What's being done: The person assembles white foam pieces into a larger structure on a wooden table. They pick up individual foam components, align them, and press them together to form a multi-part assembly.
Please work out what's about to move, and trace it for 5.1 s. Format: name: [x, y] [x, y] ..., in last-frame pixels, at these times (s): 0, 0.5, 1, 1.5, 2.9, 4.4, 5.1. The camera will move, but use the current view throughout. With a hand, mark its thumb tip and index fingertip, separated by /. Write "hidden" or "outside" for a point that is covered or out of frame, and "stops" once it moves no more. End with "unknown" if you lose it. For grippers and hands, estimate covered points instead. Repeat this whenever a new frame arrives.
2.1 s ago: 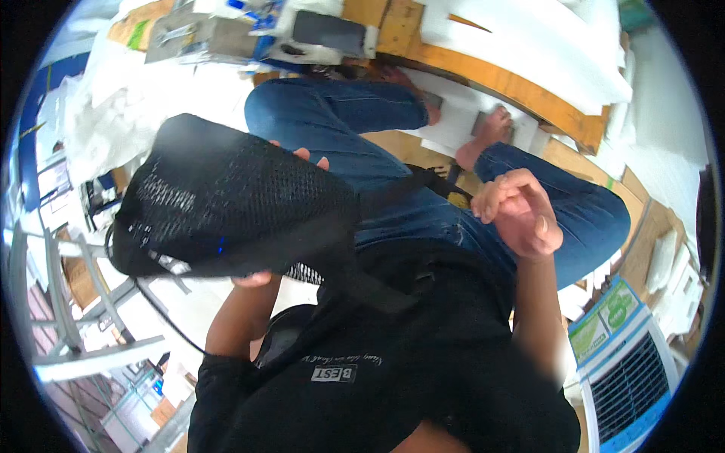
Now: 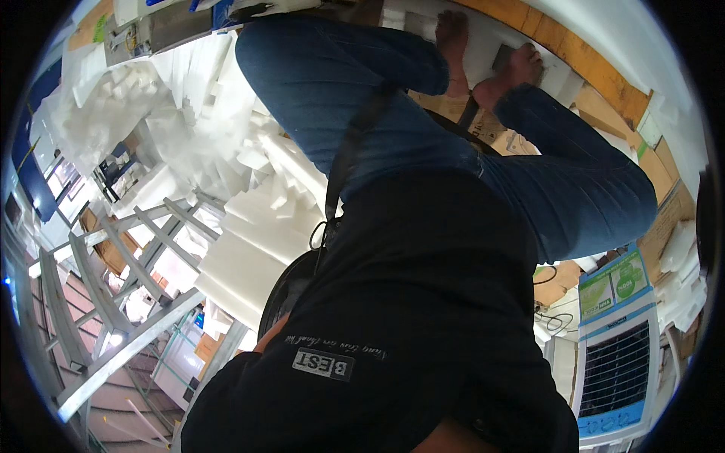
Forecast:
left hand: [326, 284]/[327, 248] [338, 237]/[334, 208] [335, 207]/[338, 208] [297, 220]/[307, 233] [505, 257]/[506, 248] [484, 268]/[487, 262] [349, 220]/[361, 215]
right hand: [487, 79]/[519, 50] [490, 70]/[516, 50] [490, 64]/[512, 50] [512, 202]/[511, 191] [506, 270]/[490, 269] [493, 264]/[483, 268] [491, 259]/[490, 268]

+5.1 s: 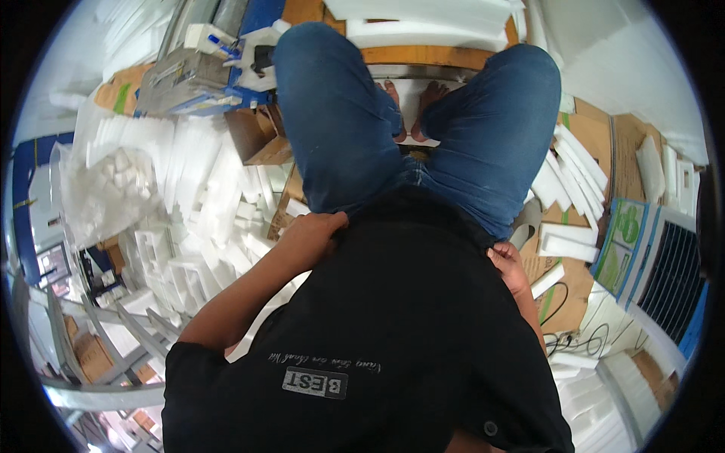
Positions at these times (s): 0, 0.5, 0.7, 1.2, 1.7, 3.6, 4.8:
white foam frame assembly with cut-outs: [425, 14] [425, 14] [425, 14] [425, 14] outside [446, 16] outside
left hand: [332, 238]/[342, 225] [324, 284]/[321, 272] [332, 298]/[336, 286] [314, 202]/[313, 198] outside outside [370, 7]/outside
right hand: [486, 247]/[492, 259] [497, 250]/[500, 250] [492, 254]/[496, 254] [573, 157]/[570, 164] outside outside outside

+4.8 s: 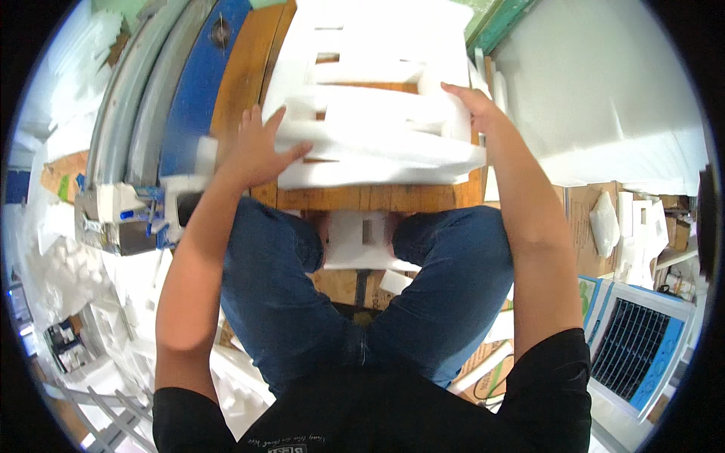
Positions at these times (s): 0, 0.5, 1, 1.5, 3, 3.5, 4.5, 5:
white foam frame assembly with cut-outs: [374, 91] [364, 25] [273, 182] [322, 222] [362, 171] [364, 166] hidden [425, 113]
left hand: [305, 146]/[275, 107] [240, 109]/[216, 86] [232, 330]/[27, 161] [284, 354]/[218, 287] [399, 359]/[313, 256] [422, 356]/[405, 332] unknown
right hand: [442, 80]/[449, 91] [462, 53]/[470, 42] [473, 144]/[501, 75] [374, 410]/[654, 352] [400, 397]/[482, 283] [427, 370]/[442, 319] [382, 234]/[388, 215] [379, 247]/[390, 223]

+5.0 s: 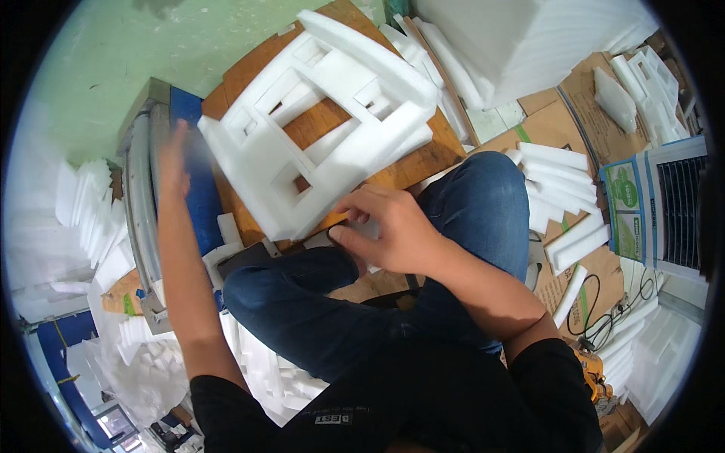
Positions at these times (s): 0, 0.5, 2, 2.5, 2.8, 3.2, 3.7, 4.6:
white foam frame assembly with cut-outs: [317, 119] [300, 122] [309, 110] stops
long white foam strip: hidden hidden [339, 382] [348, 385] [331, 375] [270, 411] [223, 262] [250, 420]
long white foam strip: hidden hidden hidden hidden hidden hidden [205, 333] [269, 443]
left hand: [185, 125]/[167, 138] [239, 161]/[211, 136] [371, 380]/[372, 396] [371, 366]/[379, 384] [326, 354]/[339, 351] [262, 394]/[259, 377] [340, 321]/[291, 279] [280, 407]/[268, 394]
right hand: [341, 232]/[343, 210] [339, 258]/[334, 236] [422, 231]/[423, 219] [402, 247]/[405, 238] [371, 271]/[365, 259] [348, 297]/[332, 285] [320, 305]/[286, 255] [271, 420]/[239, 403]

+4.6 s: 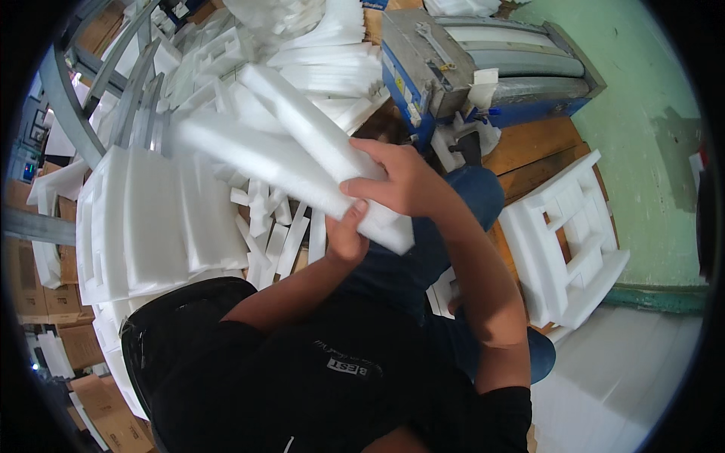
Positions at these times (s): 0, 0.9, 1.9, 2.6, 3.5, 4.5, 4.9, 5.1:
long white foam strip: [323, 147] [660, 290] [562, 115] [529, 70] [517, 47] [586, 105] [568, 119] [600, 87]
long white foam strip: [266, 161] [593, 202] [550, 271] [558, 269] [550, 295] [562, 277] [555, 276] [555, 284]
left hand: [357, 202]/[352, 174] [572, 241]/[565, 191] [528, 261]/[530, 257] [535, 263]/[545, 265] [537, 277]/[549, 280] [528, 289]/[537, 287] [524, 298]/[535, 297] [524, 299]/[536, 298]
right hand: [356, 197]/[361, 141] [639, 320]/[645, 313] [575, 168]/[586, 139] [548, 107]/[549, 79] [511, 35]/[516, 17] [607, 145]/[590, 135] [587, 159]/[594, 145] [580, 119]/[587, 117]

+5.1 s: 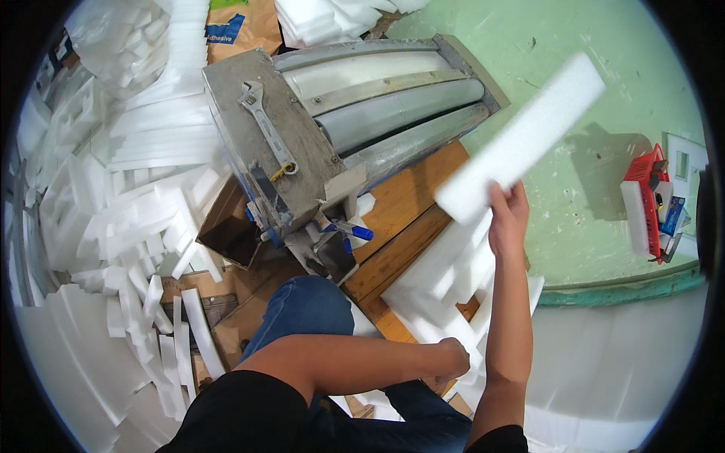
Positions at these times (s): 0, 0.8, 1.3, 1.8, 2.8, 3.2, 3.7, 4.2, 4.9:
long white foam strip: [521, 138] [436, 44] [458, 54] [466, 73] [508, 250] [545, 220] [493, 89] [456, 76] [534, 157]
long white foam strip: [464, 357] [461, 367] [459, 373] [453, 343] hidden hidden hidden hidden hidden
left hand: [432, 382]/[446, 372] [470, 371]/[488, 361] [449, 368]/[471, 360] [467, 328]/[478, 320] [464, 149]/[475, 157] [476, 172]/[488, 174] [444, 202]/[462, 208] [433, 200]/[459, 205] [490, 255]/[489, 264]
right hand: [488, 187]/[496, 175] [402, 63]/[428, 63] [418, 85]/[443, 85] [486, 82]/[467, 82] [535, 292]/[522, 270] [548, 257]/[542, 232] [435, 110]/[453, 109] [417, 95]/[438, 92] [554, 180]/[531, 160]

